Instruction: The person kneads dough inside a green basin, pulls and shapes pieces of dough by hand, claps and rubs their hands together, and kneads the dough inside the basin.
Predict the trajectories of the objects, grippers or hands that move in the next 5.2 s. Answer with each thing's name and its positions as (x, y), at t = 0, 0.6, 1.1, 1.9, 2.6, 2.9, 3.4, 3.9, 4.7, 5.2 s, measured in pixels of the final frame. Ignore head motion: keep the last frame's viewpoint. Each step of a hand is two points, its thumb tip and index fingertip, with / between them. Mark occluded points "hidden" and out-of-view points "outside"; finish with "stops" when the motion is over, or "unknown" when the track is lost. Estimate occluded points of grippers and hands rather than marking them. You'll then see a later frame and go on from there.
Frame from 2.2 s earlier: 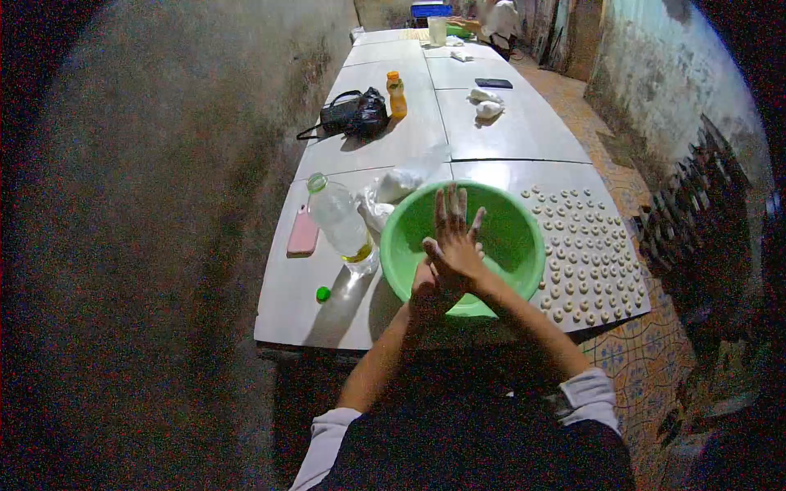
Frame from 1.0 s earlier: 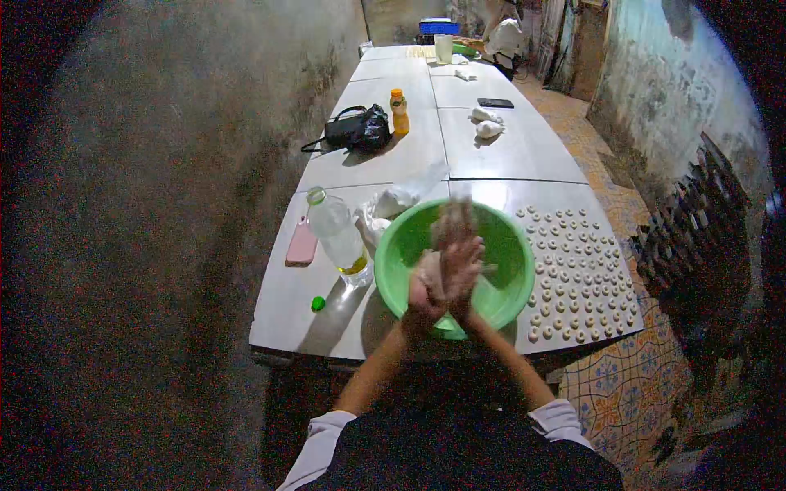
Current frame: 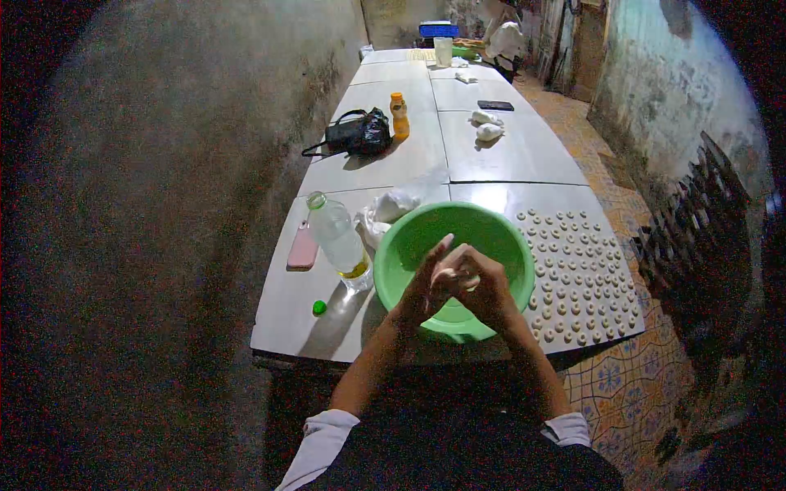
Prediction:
lump of white dough: (462, 276) (466, 276) (455, 269) (472, 277) (456, 265) (453, 272) (437, 271) (443, 252) (449, 274) (450, 263)
left hand: (429, 244)/(464, 235) (443, 269)/(447, 264) (458, 268)/(457, 261) (436, 262)/(441, 264) (445, 269)/(444, 259) (453, 270)/(445, 252) (420, 261)/(423, 258) (426, 253)/(436, 250) (442, 270)/(444, 263) (430, 264)/(432, 252)
right hand: (450, 279)/(461, 261) (487, 267)/(485, 255) (476, 272)/(482, 251) (503, 275)/(499, 257) (465, 279)/(477, 246) (461, 284)/(465, 252) (460, 271)/(456, 260) (450, 260)/(455, 236) (459, 280)/(457, 259) (468, 264)/(471, 238)

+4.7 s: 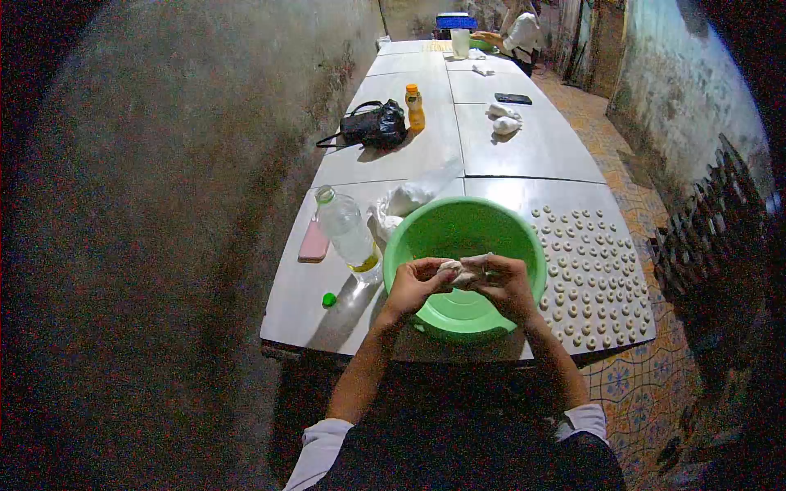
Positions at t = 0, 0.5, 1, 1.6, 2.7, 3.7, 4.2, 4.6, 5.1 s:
lump of white dough: (458, 273) (459, 261) (457, 267) (479, 241) hidden hidden hidden (436, 273) (435, 277)
left hand: (451, 268)/(453, 260) (439, 261)/(442, 249) (404, 250)/(450, 243) (398, 244)/(422, 237) (414, 242)/(457, 228) (429, 233)/(471, 231) (397, 248)/(441, 236) (400, 248)/(456, 241) (395, 245)/(454, 238)
right hand: (467, 279)/(466, 258) (478, 263)/(481, 236) (451, 266)/(456, 234) (483, 208)/(475, 228) (401, 268)/(420, 211) (402, 236)/(407, 198) (415, 252)/(421, 210) (471, 244)/(471, 216) (505, 221)/(507, 186)

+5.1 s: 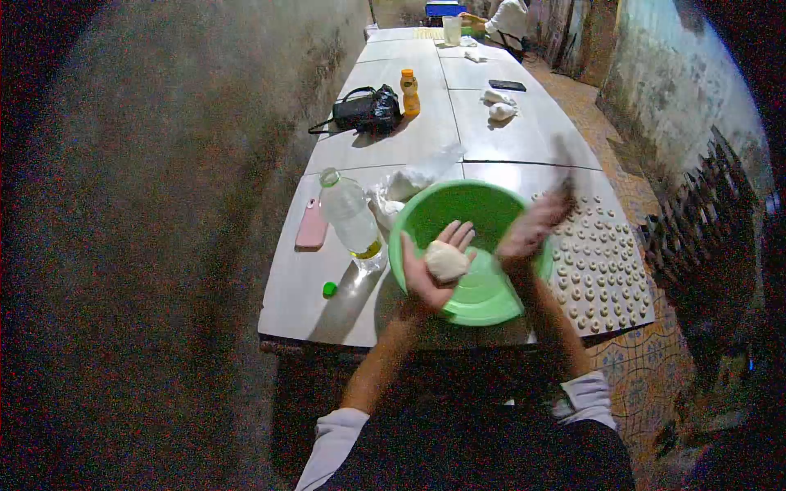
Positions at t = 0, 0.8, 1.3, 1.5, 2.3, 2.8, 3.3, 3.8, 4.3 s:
lump of white dough: (446, 261) (447, 267) (447, 272) (440, 266) (445, 265) (449, 264) (469, 268) (476, 295) (477, 296)
left hand: (404, 230)/(464, 222) (406, 229)/(468, 223) (403, 236)/(456, 225) (398, 226)/(452, 225) (417, 225)/(457, 216) (379, 219)/(408, 212) (407, 259)/(387, 236) (413, 274)/(392, 245) (408, 275)/(391, 244)
right hand: (523, 203)/(521, 169) (447, 214)/(441, 154) (431, 235)/(426, 212) (443, 270)/(443, 246) (424, 241)/(434, 201) (441, 260)/(439, 247) (446, 213)/(456, 216) (459, 290)/(482, 294) (451, 294)/(482, 295)

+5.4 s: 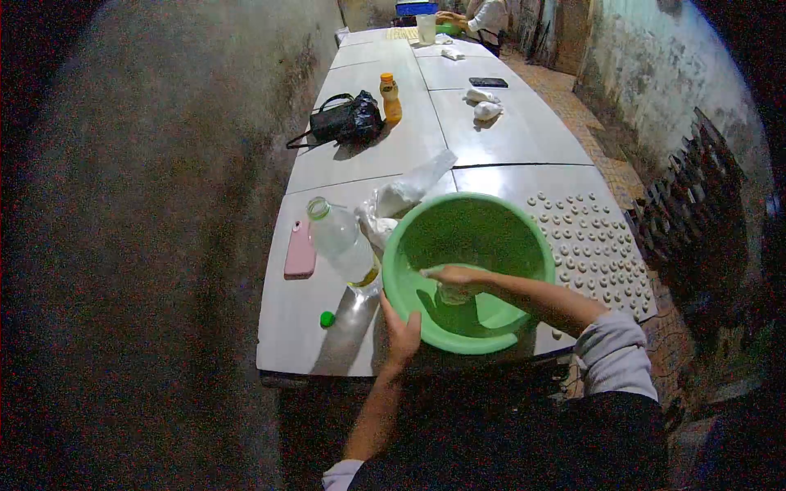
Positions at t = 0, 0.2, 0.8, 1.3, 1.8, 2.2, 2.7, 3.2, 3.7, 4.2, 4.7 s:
lump of white dough: (453, 293) (453, 291) (458, 292) (447, 293) (444, 276) (450, 274) (449, 278) (449, 274) (448, 267) (443, 269) (446, 244)
right hand: (422, 270)/(439, 287) (432, 259)/(446, 283) (450, 280)/(453, 268) (434, 244)/(458, 246) (414, 246)/(425, 264) (430, 235)/(438, 245) (429, 253)/(432, 259) (438, 248)/(447, 252) (427, 282)/(427, 276) (431, 251)/(440, 243) (450, 250)/(446, 237)

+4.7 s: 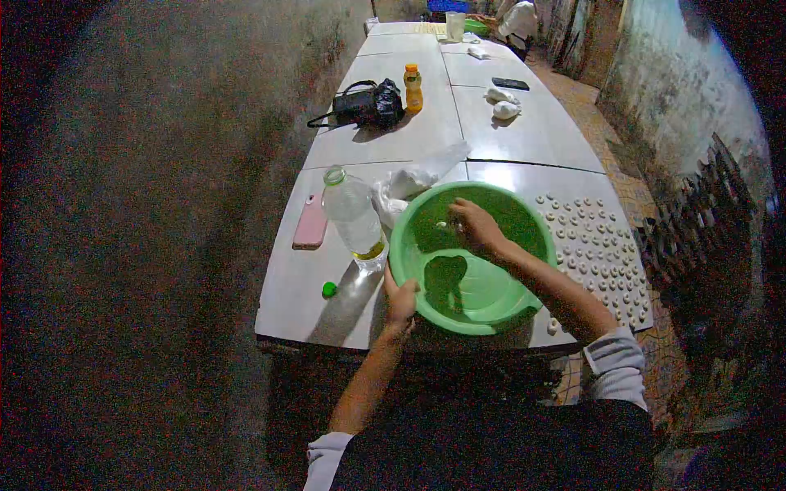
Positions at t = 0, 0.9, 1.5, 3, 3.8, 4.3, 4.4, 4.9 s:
lump of white dough: (452, 227) (425, 250) (424, 247) (444, 250) (462, 268) (455, 274) (445, 264) (465, 257)
right hand: (455, 233)/(453, 221) (416, 254)/(424, 248) (431, 252)/(430, 228) (426, 221)/(435, 235) (447, 207)/(452, 226) (434, 246)/(445, 260) (436, 234)/(442, 250) (457, 241)/(456, 230)

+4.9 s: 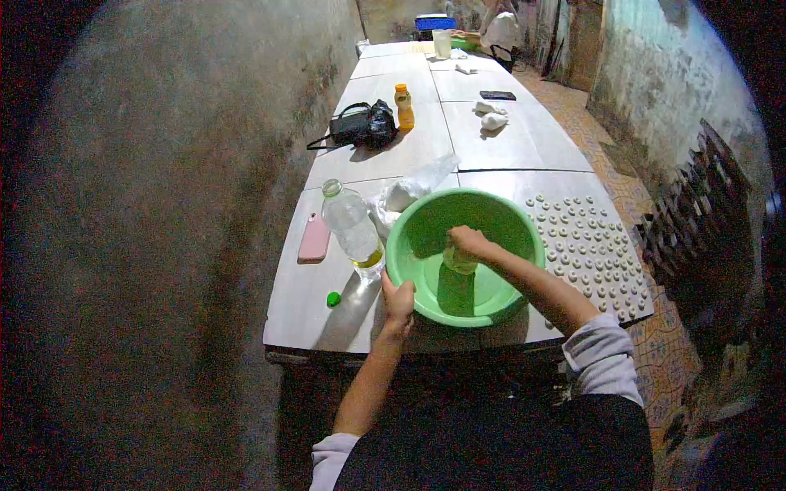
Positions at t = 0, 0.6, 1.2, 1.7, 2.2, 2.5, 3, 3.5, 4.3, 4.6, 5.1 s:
lump of white dough: (459, 260) (455, 266) (444, 262) (453, 265) (452, 263) (453, 256) (449, 265) (453, 256) (456, 269) (450, 265) (440, 276)
left hand: (410, 280)/(394, 258) (411, 280)/(394, 257) (408, 281)/(386, 258) (410, 283)/(389, 255) (412, 282)/(390, 254) (410, 276)/(390, 254) (414, 280)/(400, 255) (414, 280)/(399, 255) (418, 287)/(400, 263) (419, 287)/(401, 264) (421, 293)/(399, 268)
right hand: (451, 246)/(449, 236) (427, 237)/(447, 250) (425, 225)/(433, 247) (444, 211)/(451, 235) (443, 216)/(439, 234) (445, 203)/(460, 225) (420, 239)/(431, 259) (424, 262)/(439, 273) (456, 259)/(458, 245) (463, 265)/(458, 256) (421, 246)/(427, 262)

